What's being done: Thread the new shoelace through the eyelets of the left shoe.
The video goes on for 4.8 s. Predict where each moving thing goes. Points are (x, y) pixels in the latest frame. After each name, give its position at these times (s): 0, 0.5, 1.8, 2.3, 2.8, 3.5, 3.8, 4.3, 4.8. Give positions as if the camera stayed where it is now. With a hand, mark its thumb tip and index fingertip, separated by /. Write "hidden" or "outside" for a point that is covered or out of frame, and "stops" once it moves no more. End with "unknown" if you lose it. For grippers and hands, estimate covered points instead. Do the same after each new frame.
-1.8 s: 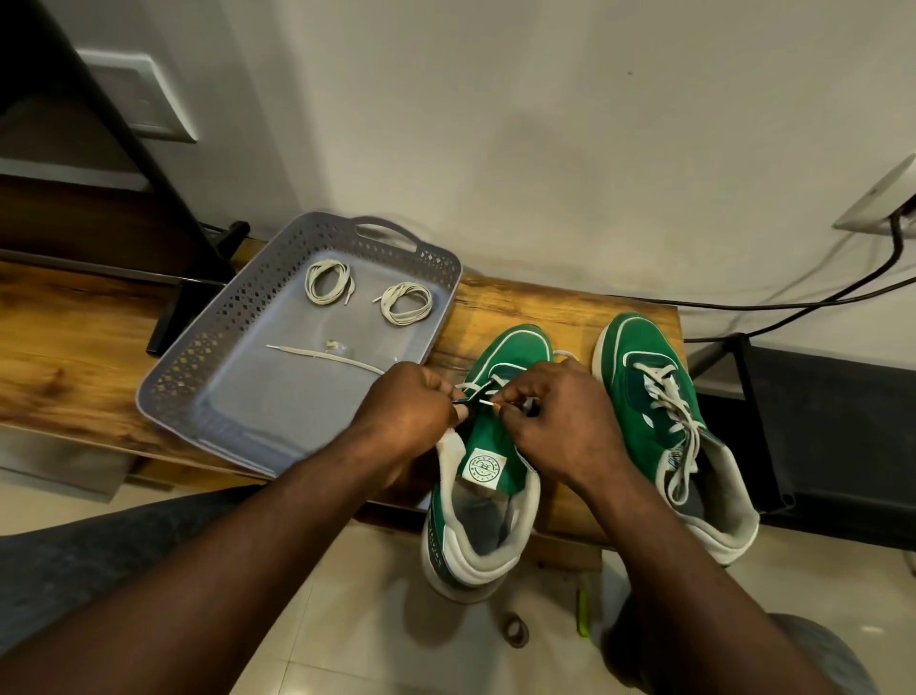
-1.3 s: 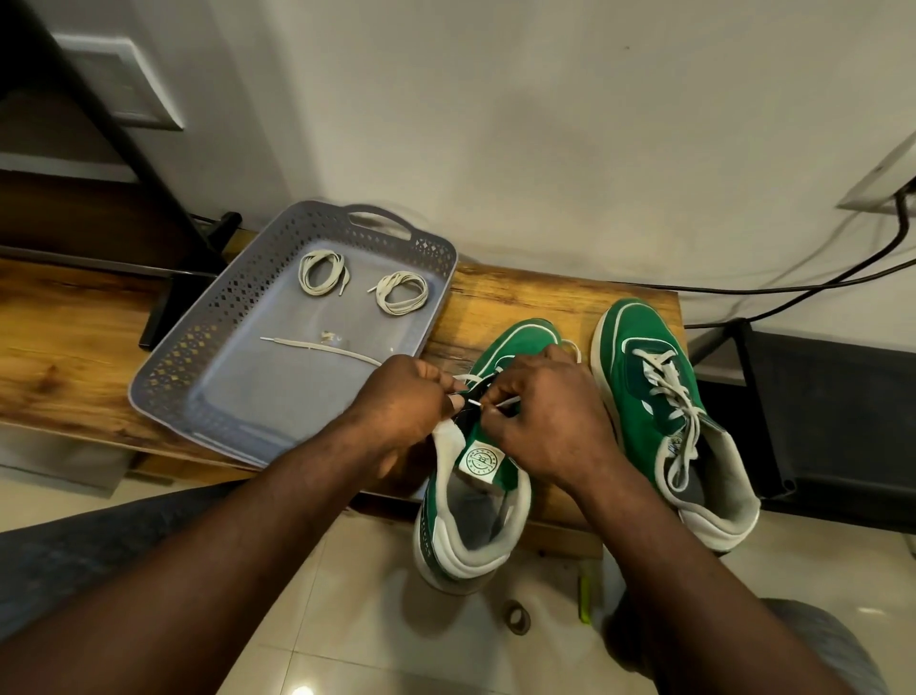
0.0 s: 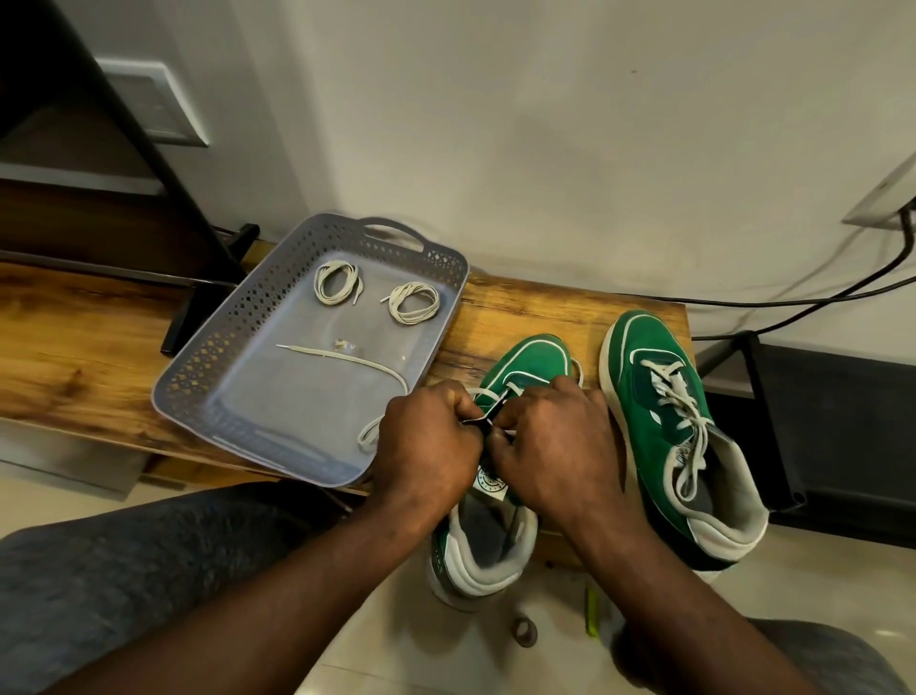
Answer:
green sneaker with white trim: (491, 476) (495, 478) (503, 476) (503, 475) (503, 473) (509, 475) stops
white shoelace: (491, 400) (496, 405) (498, 400) (467, 385) (512, 402) (515, 402) (482, 389) (515, 406) (503, 404)
left hand: (475, 423)/(484, 413) (484, 426)/(486, 414) (492, 397)/(485, 405) (398, 308)/(390, 308) (513, 402)/(492, 415) (519, 399)/(500, 406) (430, 271)/(431, 295) (520, 413)/(498, 425) (495, 382)/(487, 373)
right hand: (494, 426)/(501, 432) (497, 423)/(498, 435) (502, 416)/(502, 412) (493, 436)/(515, 368) (491, 433)/(524, 350) stops

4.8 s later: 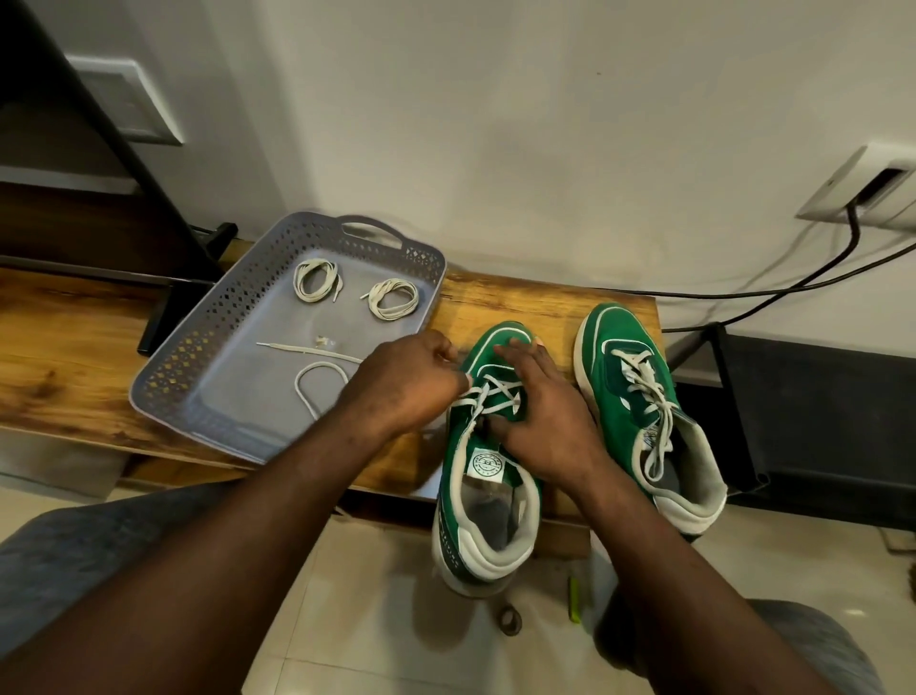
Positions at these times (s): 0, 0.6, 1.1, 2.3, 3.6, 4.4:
white shoelace: (479, 394) (474, 398) (482, 391) (407, 375) (516, 395) (517, 399)
left hand: (471, 373)/(464, 365) (489, 318)/(487, 345) (498, 323)/(492, 346) (447, 263)/(452, 271) (516, 399)/(511, 407) (520, 406)/(511, 399)
right hand: (480, 418)/(499, 339) (492, 374)/(496, 341) (520, 347)/(530, 308) (403, 429)/(388, 423) (546, 412)/(538, 432) (535, 390)/(530, 417)

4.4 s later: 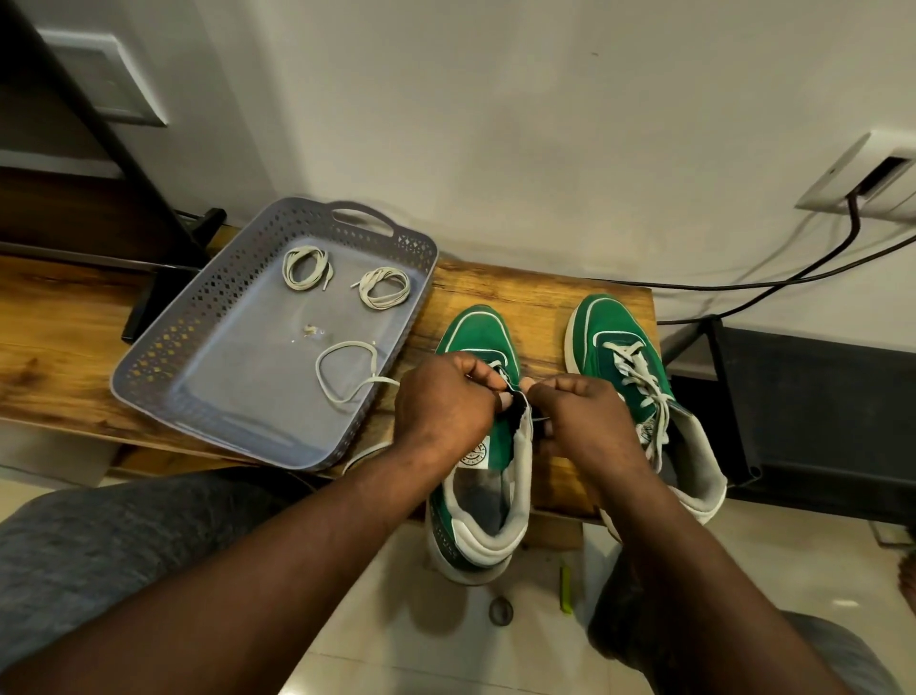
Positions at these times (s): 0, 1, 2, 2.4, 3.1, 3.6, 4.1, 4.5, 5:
green sneaker with white trim: (479, 450) (470, 447) (468, 450) (471, 447) (468, 448) (466, 449) (466, 447) (505, 429) (507, 429)
white shoelace: (508, 390) (505, 391) (503, 394) (512, 381) (509, 378) (522, 370) (516, 364) (516, 366) (544, 370)
left hand: (512, 397)/(502, 390) (484, 399)/(505, 389) (490, 405)/(491, 390) (491, 396)/(491, 384) (496, 392)/(496, 380) (491, 398)/(499, 381) (499, 386)/(504, 361) (514, 388)/(511, 351) (492, 411)/(496, 325)
right hand: (526, 381)/(520, 408) (525, 398)/(519, 393) (519, 396)/(515, 397) (543, 365)/(542, 372) (510, 379)/(506, 396) (506, 379)/(503, 400) (512, 372)/(505, 389) (538, 364)/(540, 364) (632, 324)/(622, 326)

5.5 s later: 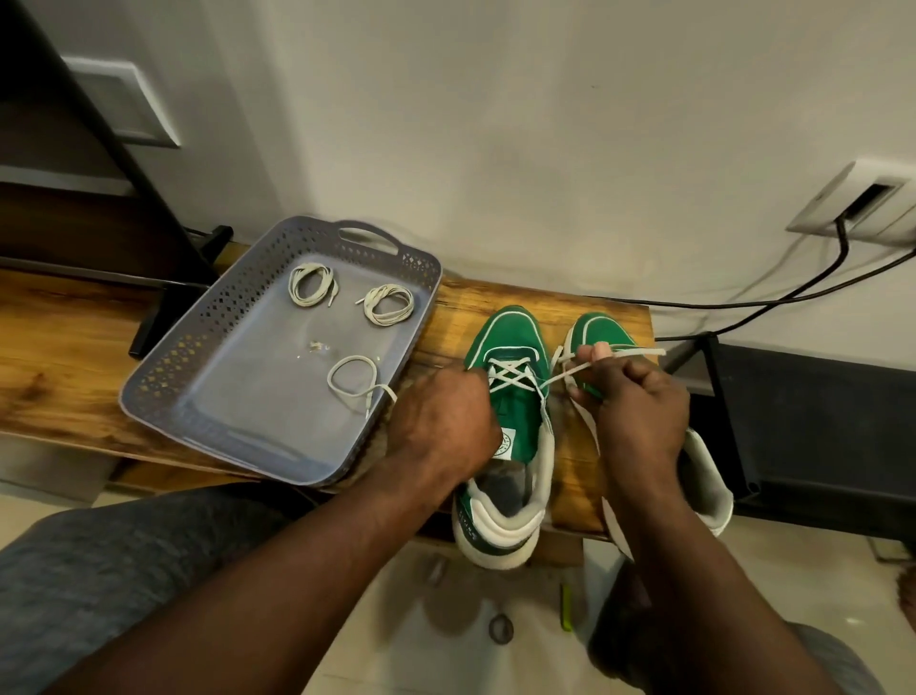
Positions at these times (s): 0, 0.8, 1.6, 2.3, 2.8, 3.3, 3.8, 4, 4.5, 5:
green sneaker with white trim: (508, 441) (494, 447) (494, 447) (494, 447) (494, 447) (494, 447) (494, 447) (495, 447) (485, 447) (486, 447)
white shoelace: (541, 381) (578, 348) (543, 359) (533, 361) (604, 353) (584, 363) (525, 381) (503, 384) (475, 384) (482, 387)
left hand: (485, 397)/(480, 385) (574, 372)/(586, 353) (503, 359)/(494, 360) (452, 372)/(441, 353) (604, 365)/(594, 366) (565, 373)/(553, 377) (504, 366)/(482, 366) (495, 437)/(475, 414) (455, 419)/(455, 405) (475, 422)/(479, 398)
right hand: (598, 349)/(579, 363) (622, 323)/(607, 308) (666, 323)/(638, 312) (673, 330)/(661, 314) (640, 333)/(633, 323) (657, 336)/(667, 321) (621, 348)/(617, 336) (526, 372)/(530, 363) (488, 407)/(486, 397) (488, 409)/(496, 404)

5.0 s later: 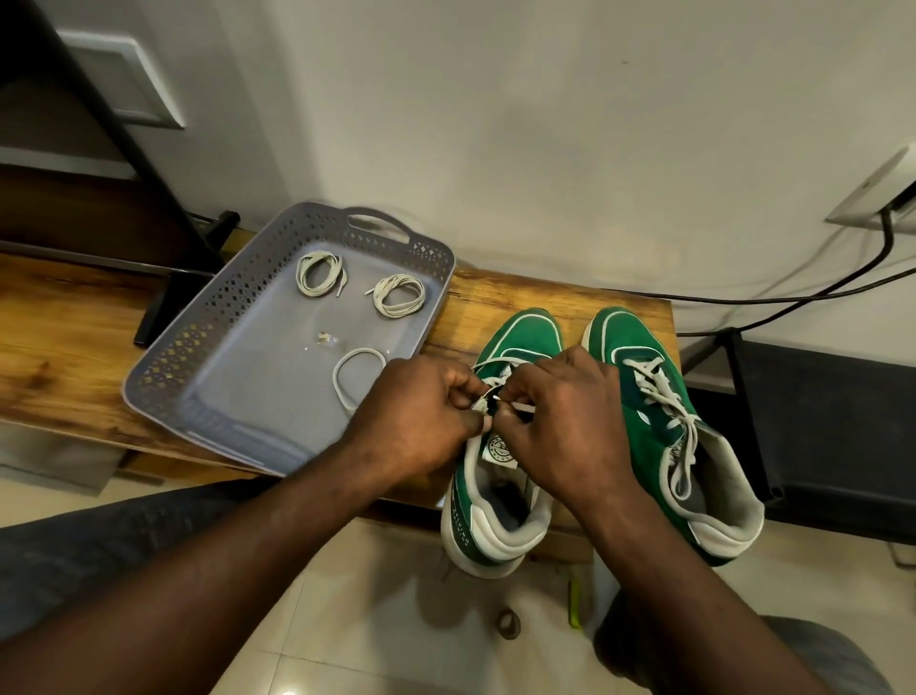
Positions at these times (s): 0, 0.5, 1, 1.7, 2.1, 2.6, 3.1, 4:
white shoelace: (495, 384) (493, 389) (495, 388) (505, 384) (490, 387) (501, 388) (473, 389) (497, 384)
left hand: (488, 421)/(493, 396) (492, 427)/(489, 393) (483, 368)/(480, 392) (497, 387)/(494, 391) (404, 391)/(420, 393) (485, 395)/(475, 411) (336, 359)/(333, 357) (481, 401)/(450, 414)
right hand: (501, 408)/(510, 402) (503, 403)/(499, 387) (492, 413)/(499, 383) (523, 408)/(517, 384) (535, 387)/(537, 369) (520, 394)/(541, 345) (538, 399)/(532, 369) (534, 399)/(538, 372)

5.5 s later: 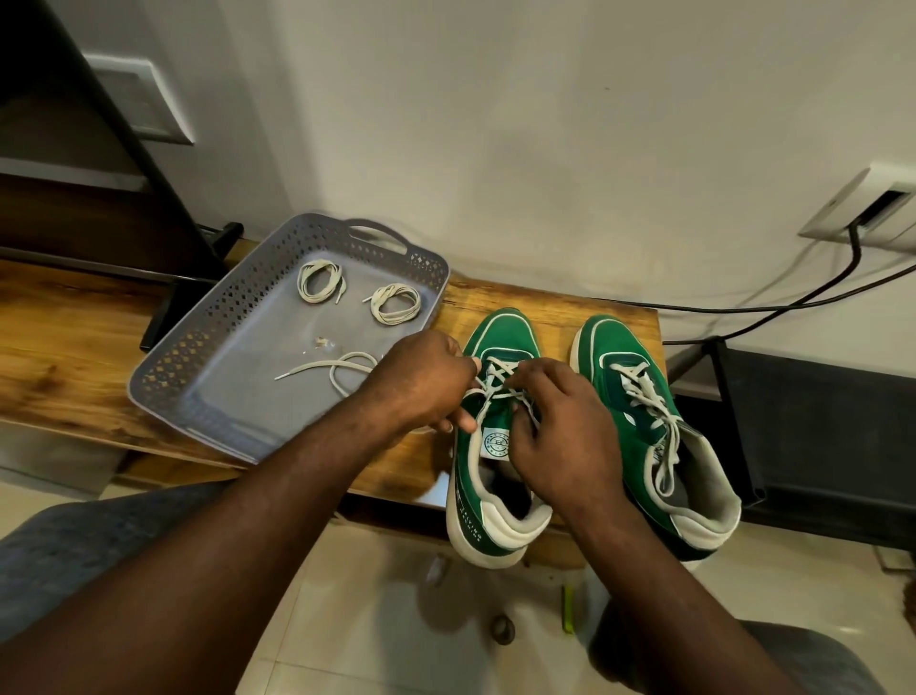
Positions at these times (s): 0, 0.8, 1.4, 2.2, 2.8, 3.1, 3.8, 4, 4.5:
green sneaker with white trim: (497, 441) (500, 440) (512, 433) (512, 433) (512, 433) (512, 433) (506, 441) (512, 443) (515, 454)
white shoelace: (494, 380) (499, 379) (507, 373) (518, 379) (518, 374) (459, 379) (531, 389) stops
left hand: (474, 357)/(469, 374) (493, 349)/(478, 374) (512, 292)/(503, 323) (539, 325)/(533, 349) (510, 235)/(513, 271) (491, 269)/(507, 252) (530, 394)/(531, 388) (533, 394)/(534, 399) (531, 396)/(532, 408)
right hand: (522, 409)/(511, 383) (525, 401)/(517, 379) (562, 357)/(562, 350) (590, 359)/(578, 344) (557, 360)/(550, 355) (412, 465)/(392, 450) (559, 398)/(556, 384) (566, 400)/(560, 388) (557, 399)/(554, 392)

